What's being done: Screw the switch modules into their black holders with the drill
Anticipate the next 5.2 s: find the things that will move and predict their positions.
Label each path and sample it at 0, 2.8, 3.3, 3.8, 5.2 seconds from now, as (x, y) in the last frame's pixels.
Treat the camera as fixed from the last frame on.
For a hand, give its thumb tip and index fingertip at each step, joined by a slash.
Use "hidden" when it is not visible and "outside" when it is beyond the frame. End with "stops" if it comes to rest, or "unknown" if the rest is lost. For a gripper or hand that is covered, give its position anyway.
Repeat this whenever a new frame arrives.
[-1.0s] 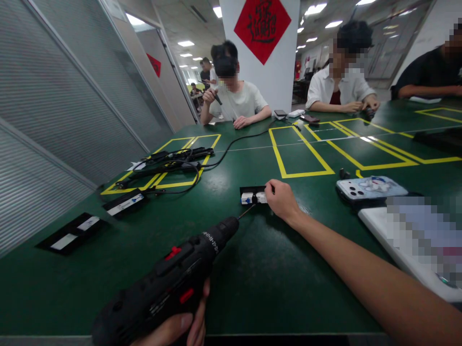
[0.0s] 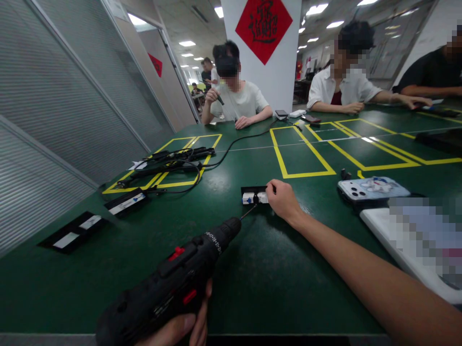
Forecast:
right hand: (263, 187)/(266, 187) (285, 178)/(287, 175) (284, 175)/(285, 174) stops

